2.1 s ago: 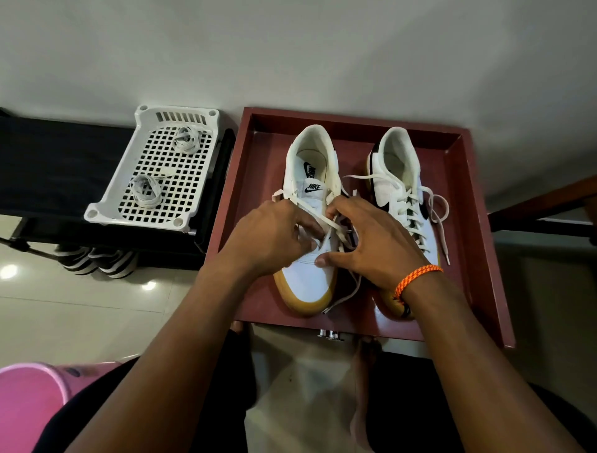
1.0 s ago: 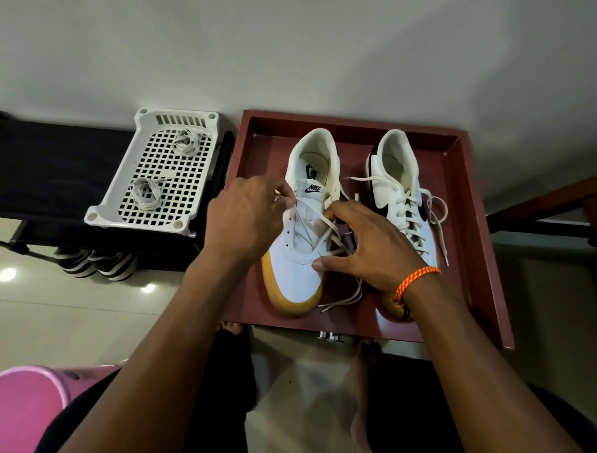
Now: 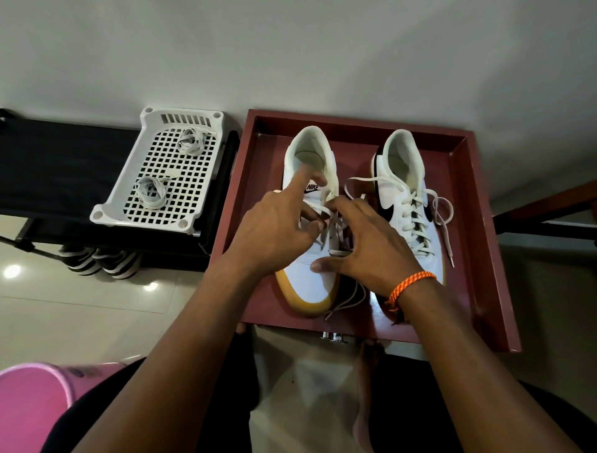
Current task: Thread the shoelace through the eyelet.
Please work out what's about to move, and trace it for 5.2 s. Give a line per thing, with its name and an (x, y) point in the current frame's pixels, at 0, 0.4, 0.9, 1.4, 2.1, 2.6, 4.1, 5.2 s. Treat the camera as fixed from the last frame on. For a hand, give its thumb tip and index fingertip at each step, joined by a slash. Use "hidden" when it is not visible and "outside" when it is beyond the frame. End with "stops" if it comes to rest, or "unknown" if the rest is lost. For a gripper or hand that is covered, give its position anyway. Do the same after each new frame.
white shoelace: (322, 224) (322, 221) (321, 229) (320, 221) (325, 223) (323, 224) (342, 232) (326, 193)
left hand: (322, 224)/(327, 191) (317, 234)/(329, 197) (323, 210)/(320, 221) (308, 210)/(310, 214) (323, 241)/(324, 237) (304, 221)/(316, 220) (341, 225)/(340, 218) (332, 197)/(327, 190)
right hand: (309, 268)/(323, 203) (309, 265)/(320, 215) (310, 266)/(324, 220) (310, 265)/(324, 216) (310, 266)/(325, 221) (311, 265)/(325, 219) (346, 219)/(323, 220) (330, 202)/(322, 201)

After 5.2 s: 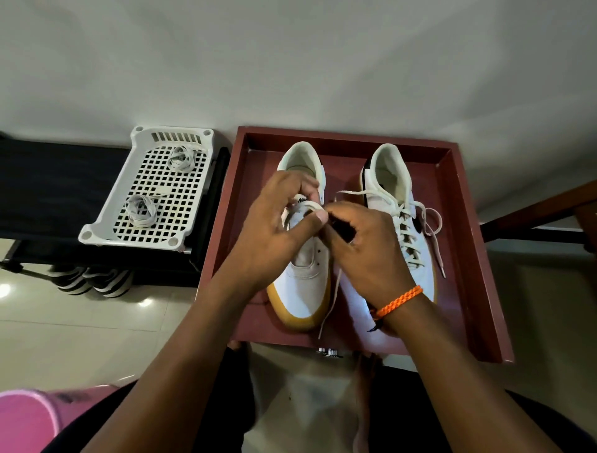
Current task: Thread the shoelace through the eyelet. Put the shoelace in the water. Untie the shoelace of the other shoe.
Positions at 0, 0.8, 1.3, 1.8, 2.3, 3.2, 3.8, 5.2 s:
white shoelace: (312, 209) (338, 219) (320, 211) (307, 246) (187, 261) outside hidden hidden
left hand: (319, 213)/(314, 206) (288, 208)/(308, 210) (304, 191)/(315, 197) (297, 199)/(336, 246) (128, 268)/(151, 263) outside outside (286, 225)/(273, 214)
right hand: (317, 218)/(309, 217) (409, 191)/(397, 188) (321, 211)/(317, 226) (319, 219)/(309, 211) (194, 234)/(182, 227) outside outside (300, 223)/(306, 208)

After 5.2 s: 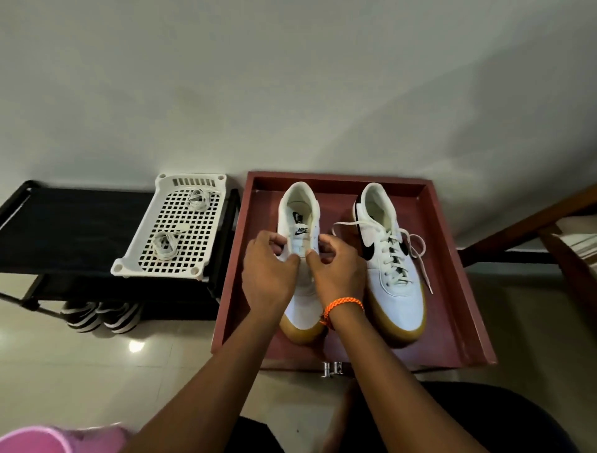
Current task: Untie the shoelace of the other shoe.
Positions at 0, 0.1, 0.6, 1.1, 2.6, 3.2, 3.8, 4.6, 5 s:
white Nike sneaker: (300, 264) (288, 263) (274, 253) stops
white Nike sneaker: (388, 263) (388, 263) (388, 265) (386, 268) (387, 268) (369, 274) (363, 279) (364, 275) (359, 277)
white shoelace: (393, 254) (393, 254) (377, 231) (387, 258) (381, 252) (368, 248) (363, 253) (358, 248) (364, 250)
left hand: (296, 252)/(285, 242) (278, 251)/(270, 243) (360, 242)/(364, 225) (348, 241)/(344, 240) (358, 226)/(367, 209) (377, 245)/(368, 230) (366, 249)/(362, 237) (369, 248)/(364, 226) (367, 250)/(359, 228)
right hand: (308, 249)/(312, 237) (295, 254)/(299, 237) (388, 228)/(379, 219) (395, 228)/(385, 214) (395, 230)/(389, 228) (372, 255)/(377, 236) (366, 266)/(370, 240) (364, 238)/(359, 244) (379, 217)/(378, 225)

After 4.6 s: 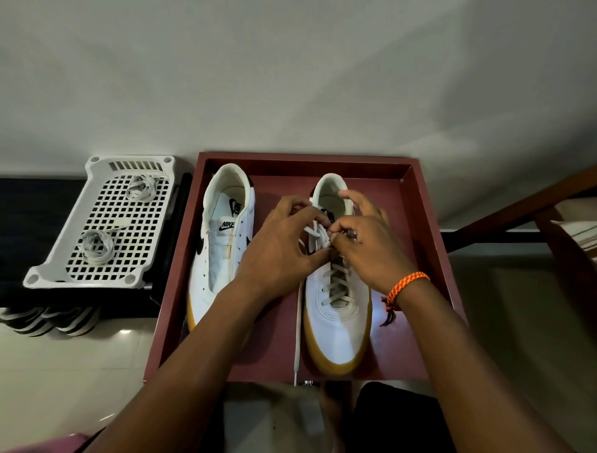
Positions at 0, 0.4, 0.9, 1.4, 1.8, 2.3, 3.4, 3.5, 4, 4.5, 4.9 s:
right hand: (332, 235)/(325, 242) (349, 209)/(347, 220) (330, 236)/(325, 240) (354, 218)/(349, 222) (328, 234)/(318, 232) (351, 215)/(351, 221) (327, 235)/(321, 237) (332, 232)/(328, 236) (329, 233)/(323, 237) (330, 235)/(321, 233) (354, 214)/(342, 212)

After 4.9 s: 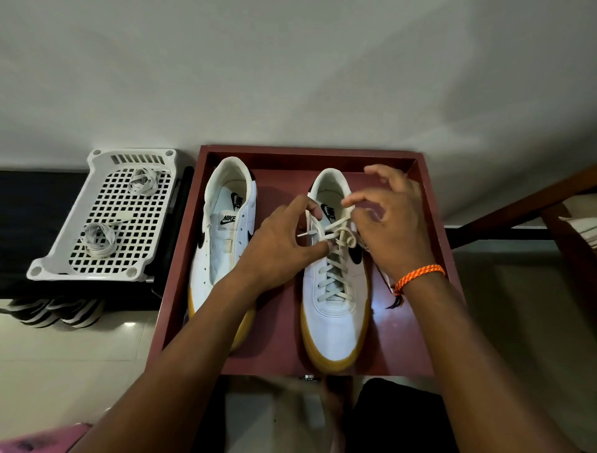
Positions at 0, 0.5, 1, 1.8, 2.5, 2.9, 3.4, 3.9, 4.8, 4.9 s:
white shoelace: (338, 232) (335, 231) (349, 241) (327, 225) (332, 236) (338, 245) (333, 240) (337, 244) stops
left hand: (334, 244)/(321, 216) (333, 243)/(320, 216) (339, 239)/(337, 227) (267, 173)/(280, 180) (295, 216)/(297, 210) (338, 229)/(339, 231) (319, 216)/(329, 222) (336, 228)/(336, 227) (337, 227)/(340, 224) (333, 219)/(338, 226)
right hand: (356, 208)/(344, 206) (348, 213)/(348, 218) (389, 212)/(382, 196) (404, 195)/(397, 205) (343, 222)/(336, 211) (338, 250)/(340, 216) (343, 241)/(348, 220) (338, 240)/(342, 220) stops

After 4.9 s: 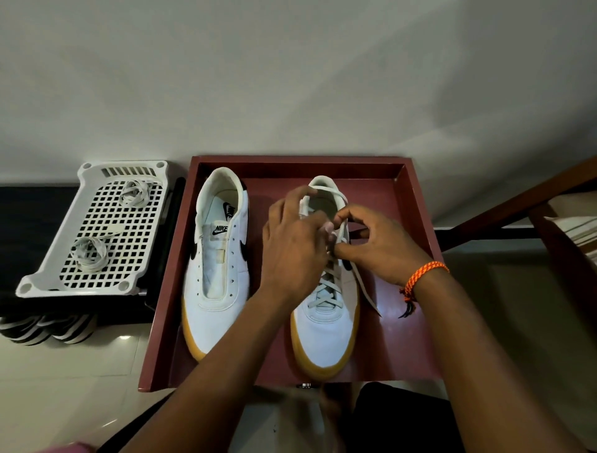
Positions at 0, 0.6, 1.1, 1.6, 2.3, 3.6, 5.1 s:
white shoelace: (331, 248) (327, 244) (311, 249) (318, 246) (326, 255) (319, 257) (316, 252)
left hand: (325, 227)/(330, 233) (320, 214)/(328, 228) (279, 200)/(285, 202) (289, 212)/(294, 204) (328, 228)/(299, 217) (297, 230)/(289, 251) (298, 230)/(296, 250)
right hand: (332, 245)/(335, 227) (331, 246)/(334, 226) (328, 241)/(323, 244) (359, 189)/(359, 201) (350, 224)/(342, 212) (310, 254)/(312, 259) (318, 243)/(319, 249)

